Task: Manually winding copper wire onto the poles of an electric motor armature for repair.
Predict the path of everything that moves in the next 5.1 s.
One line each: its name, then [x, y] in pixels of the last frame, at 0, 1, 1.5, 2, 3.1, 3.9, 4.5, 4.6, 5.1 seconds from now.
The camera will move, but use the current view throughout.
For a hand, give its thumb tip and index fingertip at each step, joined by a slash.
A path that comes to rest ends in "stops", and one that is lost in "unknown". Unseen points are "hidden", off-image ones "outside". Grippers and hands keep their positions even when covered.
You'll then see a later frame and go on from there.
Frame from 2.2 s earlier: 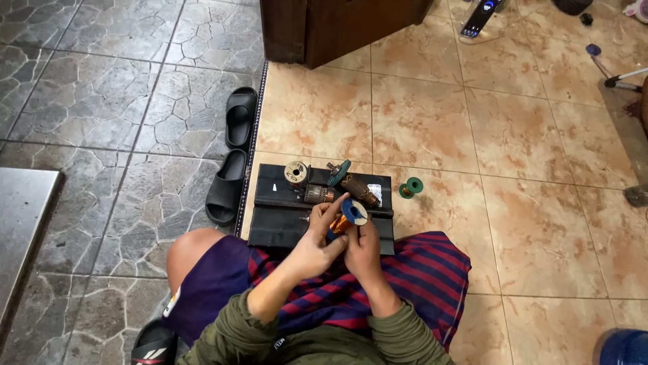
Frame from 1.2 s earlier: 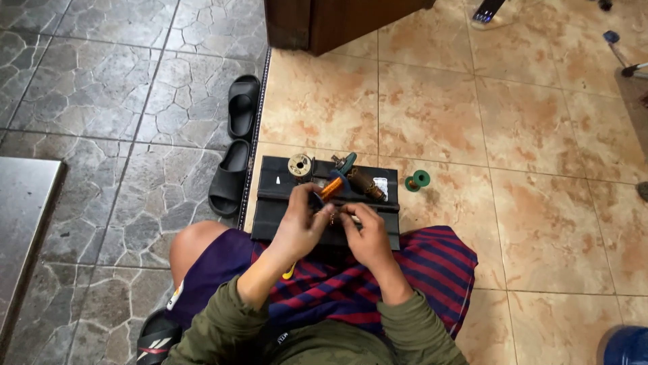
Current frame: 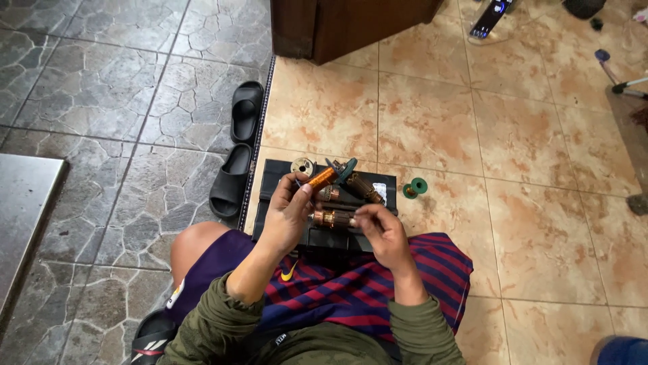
blue spool of copper wire: [321, 178] [352, 238] [346, 241] [331, 202] [325, 194] [330, 183] [323, 192] [326, 209] [333, 201]
left hand: [308, 185]/[309, 178] [345, 242]/[345, 215] [334, 244]/[336, 221] [333, 223]/[319, 203] [321, 211]/[312, 195] [323, 196]/[318, 184] [311, 197]/[312, 190] [310, 202]/[320, 197] [330, 217]/[324, 200]
right hand: [360, 218]/[355, 216] [369, 217]/[365, 226] [358, 213]/[352, 214] [340, 216]/[336, 214] [334, 210]/[329, 208] [335, 222]/[329, 222] [335, 219]/[331, 219] [343, 220]/[340, 219] [336, 220]/[333, 221]

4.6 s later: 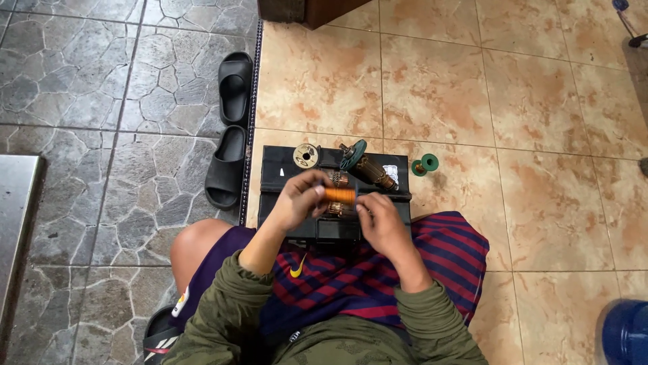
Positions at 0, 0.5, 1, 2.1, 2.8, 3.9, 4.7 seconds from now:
blue spool of copper wire: [339, 195] [346, 186] [346, 185] [341, 179] [306, 165] [306, 176] [306, 175]
left hand: [321, 189]/[331, 182] [344, 204]/[336, 184] [342, 200]/[335, 184] [324, 185]/[325, 177] [315, 174]/[297, 168] [321, 182]/[295, 173] [320, 180]/[295, 173]
right hand: [358, 206]/[354, 204] [351, 207]/[348, 208] [346, 203]/[344, 201] [359, 202]/[359, 199] [354, 204]/[346, 202] [363, 210]/[365, 201] [366, 205]/[372, 194]

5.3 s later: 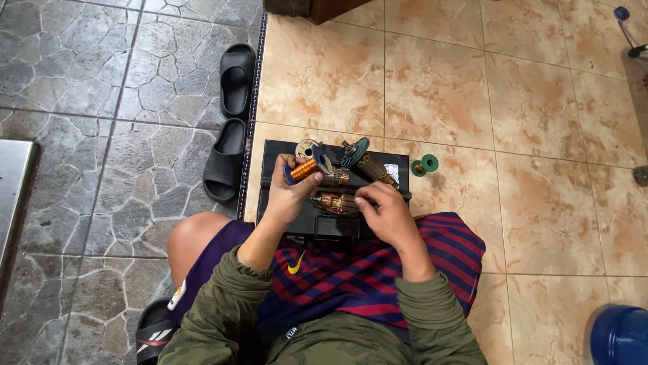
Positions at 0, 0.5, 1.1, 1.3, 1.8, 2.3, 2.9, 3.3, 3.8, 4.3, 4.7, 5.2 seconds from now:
blue spool of copper wire: [304, 169] [315, 176] [349, 229] [345, 190] [343, 197] [336, 179] [345, 189] [341, 204] [337, 186] [337, 189] [336, 193] [315, 178]
left hand: [319, 174]/[292, 167] [335, 183]/[303, 176] [340, 234]/[338, 217] [337, 195]/[332, 183] [333, 199]/[330, 189] [333, 193]/[325, 171] [347, 204]/[340, 174] [336, 221]/[350, 192] [341, 199]/[324, 189] [345, 196]/[320, 189] [346, 201]/[319, 194] [325, 180]/[299, 181]
right hand: [358, 200]/[355, 199] [386, 233]/[390, 186] [370, 208]/[364, 211] [363, 216]/[358, 221] [356, 218]/[354, 224] [356, 218]/[353, 219] [357, 211]/[347, 210] [353, 193]/[353, 194] [353, 202]/[350, 201] [357, 211]/[354, 210] [361, 200]/[361, 200] [356, 218]/[353, 218]

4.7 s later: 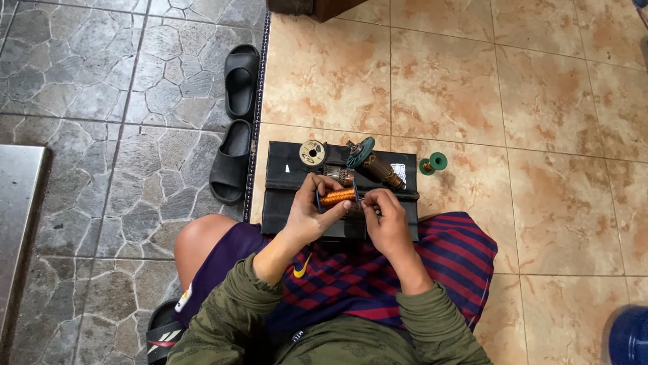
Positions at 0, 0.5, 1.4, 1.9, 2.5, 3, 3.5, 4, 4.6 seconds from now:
blue spool of copper wire: [338, 196] [317, 181] [316, 181] [325, 190] [353, 243] [349, 199] [353, 216] [334, 189] [353, 200]
left hand: [349, 203]/[322, 196] [328, 182]/[302, 184] [328, 182]/[303, 182] [338, 193]/[311, 191] [359, 258]/[343, 232] [353, 210]/[345, 199] [342, 212]/[353, 199] [346, 194]/[322, 189] [353, 206]/[345, 206]
right hand: [365, 202]/[364, 202] [360, 220]/[357, 220] [380, 212]/[380, 212] [354, 218]/[351, 217] [373, 226]/[369, 224] [371, 217]/[367, 215] [370, 207]/[364, 205] [355, 203]/[355, 203] [368, 203]/[367, 203]

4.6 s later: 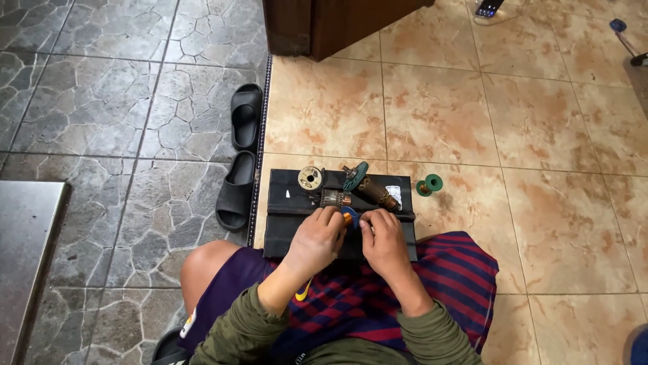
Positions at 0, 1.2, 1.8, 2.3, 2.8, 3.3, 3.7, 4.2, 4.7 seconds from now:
blue spool of copper wire: [346, 218] [345, 206] [337, 228] [334, 212] [334, 213] [325, 209] [348, 250] [331, 218] [345, 247]
left hand: [347, 224]/[339, 225] [346, 215]/[354, 212] [340, 228]/[339, 219] [348, 221]/[322, 216] [343, 218]/[317, 217] [338, 210]/[312, 211] [353, 265]/[340, 244] [343, 225]/[317, 219] [348, 259]/[335, 241]
right hand: [362, 222]/[362, 222] [365, 220]/[361, 220] [356, 222]/[352, 217] [351, 230]/[348, 232] [349, 226]/[348, 228] [361, 227]/[357, 225] [365, 216]/[359, 213] [350, 229]/[343, 227] [361, 221]/[355, 218]

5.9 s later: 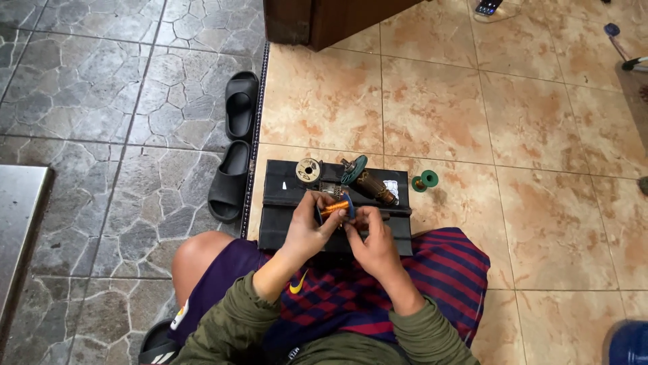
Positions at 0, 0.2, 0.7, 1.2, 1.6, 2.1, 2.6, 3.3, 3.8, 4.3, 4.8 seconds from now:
blue spool of copper wire: [335, 207] [338, 210] [339, 231] [331, 205] [328, 205] [329, 207] [330, 215] [340, 225] [328, 206] [334, 217] [344, 236]
left hand: [344, 212]/[324, 210] [347, 213]/[325, 208] [341, 231]/[325, 224] [341, 212]/[320, 211] [342, 208]/[323, 206] [342, 210]/[319, 213] [342, 219]/[316, 214] [341, 231]/[329, 225] [334, 208]/[313, 206] [340, 226]/[326, 221] [349, 247]/[342, 228]
right hand: [347, 226]/[355, 216] [355, 224]/[356, 222] [346, 208]/[342, 205] [345, 221]/[349, 216] [341, 230]/[347, 213] [352, 221]/[353, 220] [355, 206]/[352, 205] [356, 202]/[353, 202] [360, 219]/[357, 219] [351, 212]/[349, 213] [353, 220]/[348, 214]

